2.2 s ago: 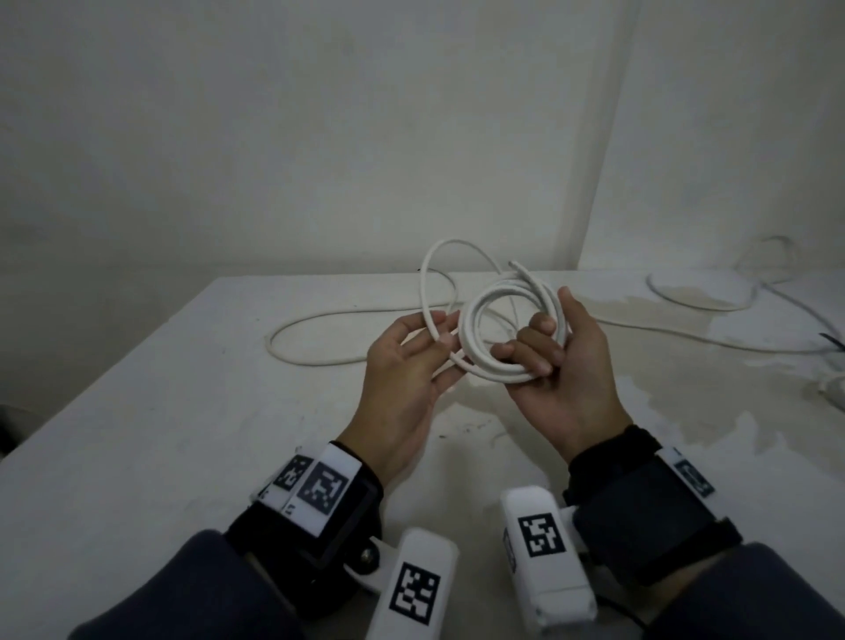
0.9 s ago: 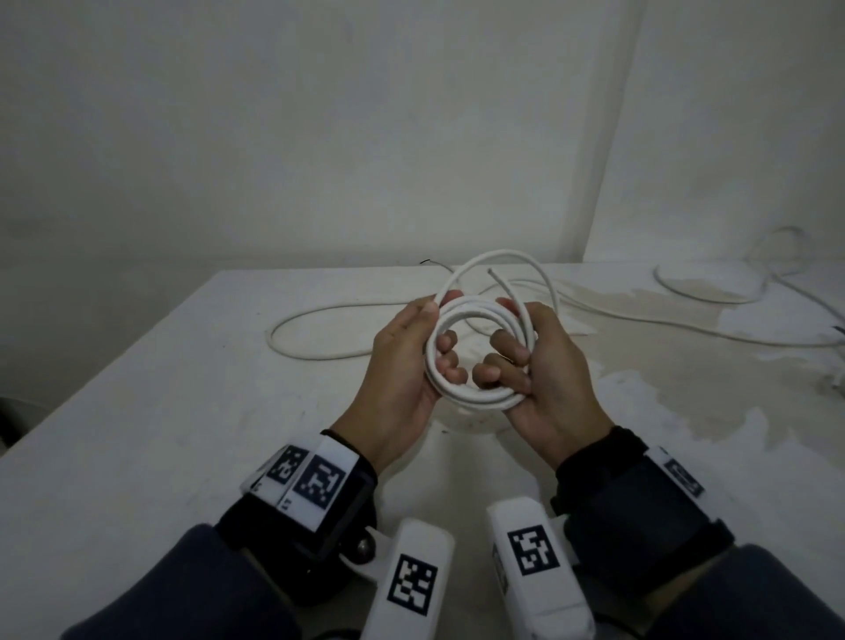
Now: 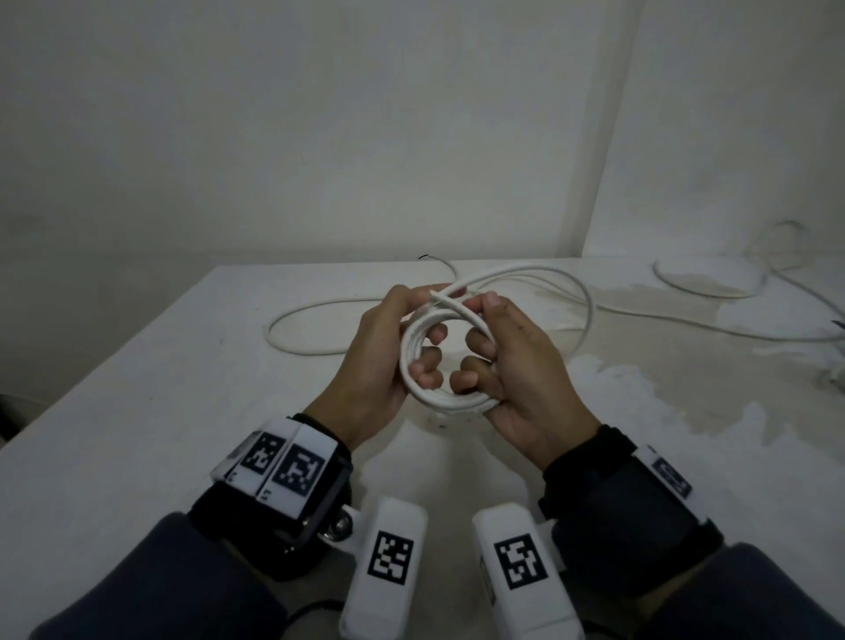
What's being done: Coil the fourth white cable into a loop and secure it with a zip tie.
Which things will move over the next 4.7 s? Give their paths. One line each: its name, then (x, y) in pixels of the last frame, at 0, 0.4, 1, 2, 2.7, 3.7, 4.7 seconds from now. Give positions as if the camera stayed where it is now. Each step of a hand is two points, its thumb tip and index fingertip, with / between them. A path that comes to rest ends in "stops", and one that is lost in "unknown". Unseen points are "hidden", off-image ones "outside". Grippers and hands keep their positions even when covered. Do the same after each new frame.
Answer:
white cable: (452, 350) (444, 338) (405, 306) (426, 327) (439, 349) (525, 329) (461, 342)
left hand: (436, 294)/(463, 293) (420, 290)/(437, 291) (383, 240)/(402, 245) (400, 265)/(400, 304) (403, 284)/(406, 319) (441, 305)/(455, 336) (427, 283)/(455, 270)
right hand: (489, 293)/(465, 310) (443, 315)/(455, 293) (423, 281)/(454, 269) (478, 287)/(459, 290) (471, 319)/(439, 325) (576, 286)/(558, 307) (498, 293)/(491, 325)

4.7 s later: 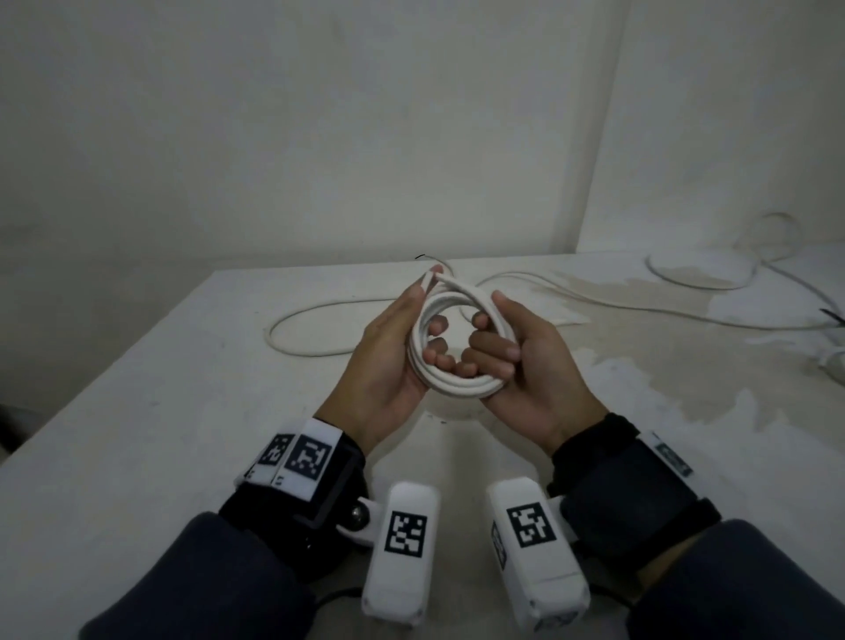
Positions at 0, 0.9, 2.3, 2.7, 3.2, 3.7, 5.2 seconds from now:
white cable: (459, 339) (463, 348) (460, 355) (464, 364) (472, 369) (523, 424) (685, 397)
left hand: (425, 282)/(452, 269) (432, 301)/(433, 303) (444, 304)/(458, 315) (446, 317)/(464, 308) (444, 326)/(459, 309) (505, 338)/(503, 372) (652, 339)/(656, 368)
right hand: (494, 291)/(489, 322) (476, 311)/(470, 296) (476, 318)/(455, 305) (478, 330)/(458, 318) (479, 327)/(477, 333) (493, 371)/(487, 378) outside

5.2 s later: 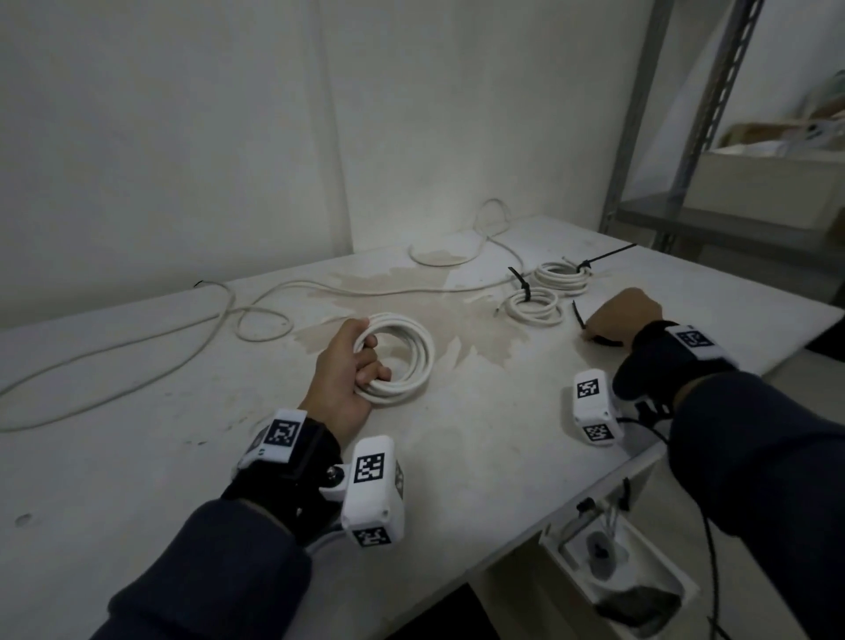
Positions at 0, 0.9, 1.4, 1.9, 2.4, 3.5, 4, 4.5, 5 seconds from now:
white cable: (395, 358) (349, 352) (235, 364) (262, 353) (275, 366) (251, 368) (268, 362) (251, 375) (256, 379)
black zip tie: (586, 331) (429, 279) (208, 305) (239, 319) (256, 320) (182, 344) (242, 321) (201, 335) (173, 329)
left hand: (367, 320)/(367, 342) (322, 318)/(319, 341) (202, 338)/(198, 357) (215, 314)/(239, 342) (238, 333)/(266, 334) (202, 317)/(227, 330) (226, 338)/(251, 339) (235, 316)/(252, 331) (213, 319)/(235, 331)
right hand: (586, 326)/(608, 327) (439, 271)/(441, 269) (239, 339)/(248, 325) (258, 326)/(266, 318) (266, 330)/(276, 322) (244, 347)/(247, 343) (269, 324)/(271, 326) (235, 336)/(245, 338) (227, 318)/(213, 317)

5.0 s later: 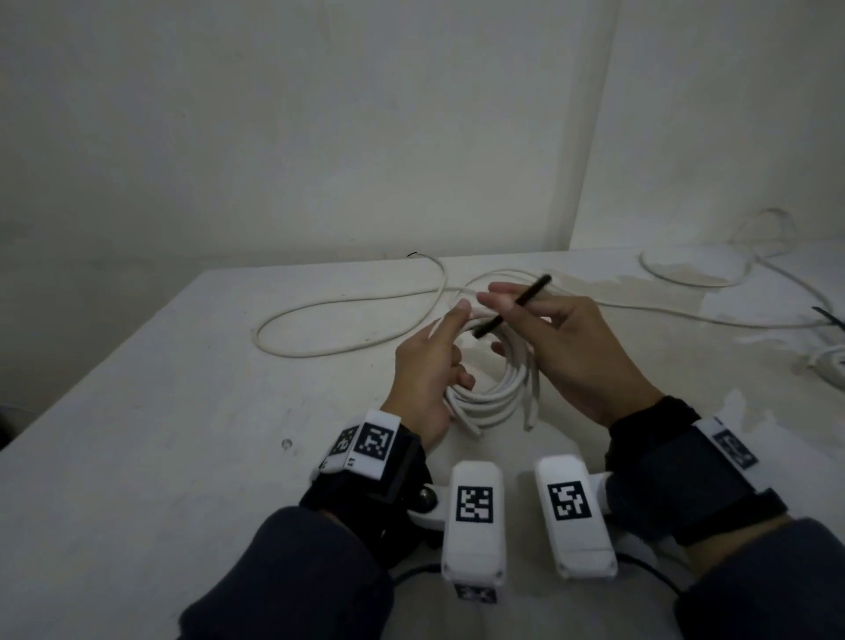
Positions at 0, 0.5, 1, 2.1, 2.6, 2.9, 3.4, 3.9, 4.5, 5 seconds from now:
black zip tie: (504, 313) (517, 308) (514, 315) (513, 309) (498, 333) stops
left hand: (468, 299)/(480, 316) (483, 299)/(497, 313) (476, 309)/(489, 317) (476, 328)/(487, 347) (466, 316)/(477, 322) (458, 310)/(473, 311) (465, 308)/(481, 311) (469, 310)/(484, 305) (474, 307)/(487, 302) (476, 306)/(488, 303)
right hand: (498, 303)/(479, 298) (521, 277)/(492, 276) (519, 283)/(490, 291) (521, 273)/(492, 274) (499, 292)/(489, 316) (503, 289)/(496, 301) (493, 299)/(487, 283) (494, 312)/(486, 324) (490, 304)/(479, 295) (490, 302)/(481, 295)

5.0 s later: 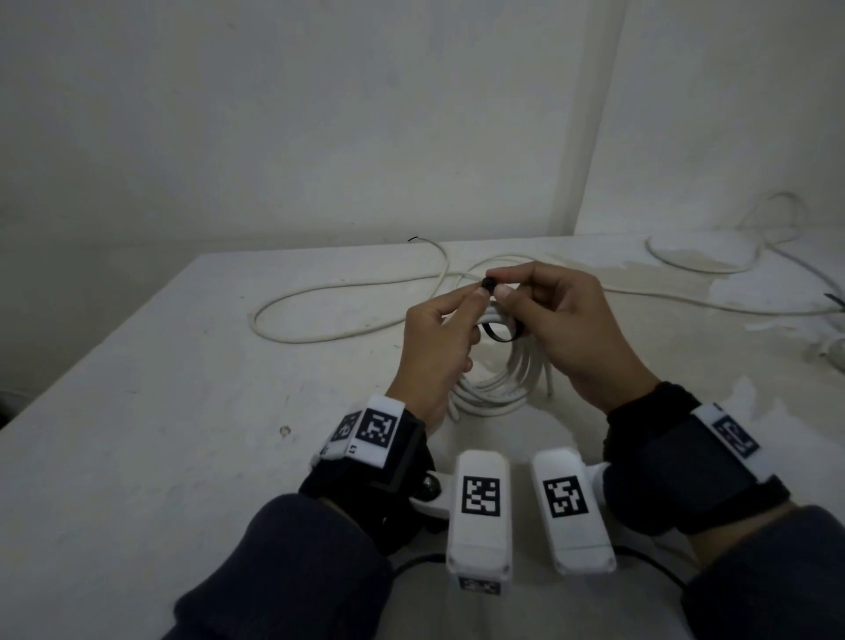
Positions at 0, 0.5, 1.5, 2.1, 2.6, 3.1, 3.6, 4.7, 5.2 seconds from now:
white cable: (499, 363) (501, 363) (501, 363) (501, 368) (507, 374) (510, 382) (513, 383) (497, 369) (493, 365)
black zip tie: (499, 317) (505, 317) (493, 298) (490, 305) (499, 306) (506, 316) (514, 314) (472, 302) (464, 298)
left hand: (480, 291)/(493, 288) (487, 290)/(502, 280) (482, 287)/(504, 299) (480, 293)/(495, 305) (487, 295)/(501, 313) (504, 314)/(499, 325) (518, 299)/(521, 319) (478, 296)/(481, 325) (468, 292)/(462, 324)
right hand: (495, 287)/(485, 279) (499, 284)/(496, 281) (492, 305)/(494, 287) (482, 327)/(485, 284) (487, 324)/(492, 305) (505, 298)/(506, 279) (509, 298)/(500, 306) (529, 324)/(515, 320) (532, 351)/(517, 329)

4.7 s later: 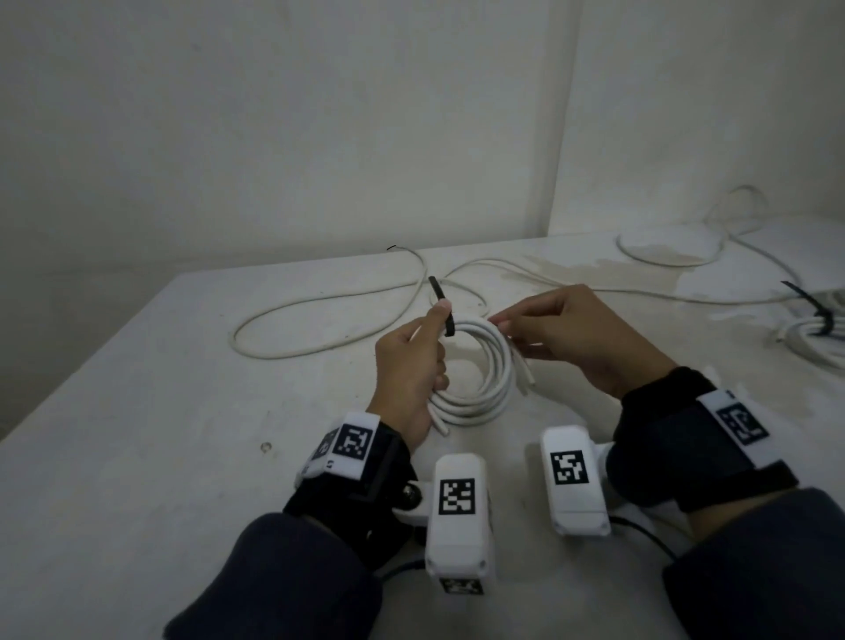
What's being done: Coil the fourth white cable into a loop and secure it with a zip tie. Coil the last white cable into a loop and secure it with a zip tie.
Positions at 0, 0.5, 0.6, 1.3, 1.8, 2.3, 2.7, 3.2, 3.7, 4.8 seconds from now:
white cable: (471, 372) (466, 369) (464, 365) (466, 358) (463, 357) (506, 395) (507, 395) (530, 402) (573, 414) outside
black zip tie: (444, 309) (434, 305) (431, 305) (425, 306) (420, 305) (502, 312) (503, 308) (528, 309) (556, 328) (839, 311)
long white cable: (488, 260) (488, 260) (488, 260) (488, 260) (488, 260) (488, 260) (488, 260) (488, 260) (488, 260) (553, 293)
left hand: (449, 303)/(453, 331) (440, 299)/(435, 331) (437, 297)/(432, 325) (429, 297)/(434, 317) (422, 296)/(428, 320) (498, 316)/(503, 334) (500, 313)/(506, 332) (520, 321)/(499, 344) (537, 326)/(538, 340) (610, 292)/(606, 291)
right hand: (500, 327)/(487, 324) (504, 353)/(488, 333) (501, 346)/(490, 329) (482, 326)/(495, 337) (486, 362)/(486, 342) (486, 296)/(477, 321) (493, 298)/(487, 303) (508, 299)/(515, 308) (562, 377)/(546, 360) outside

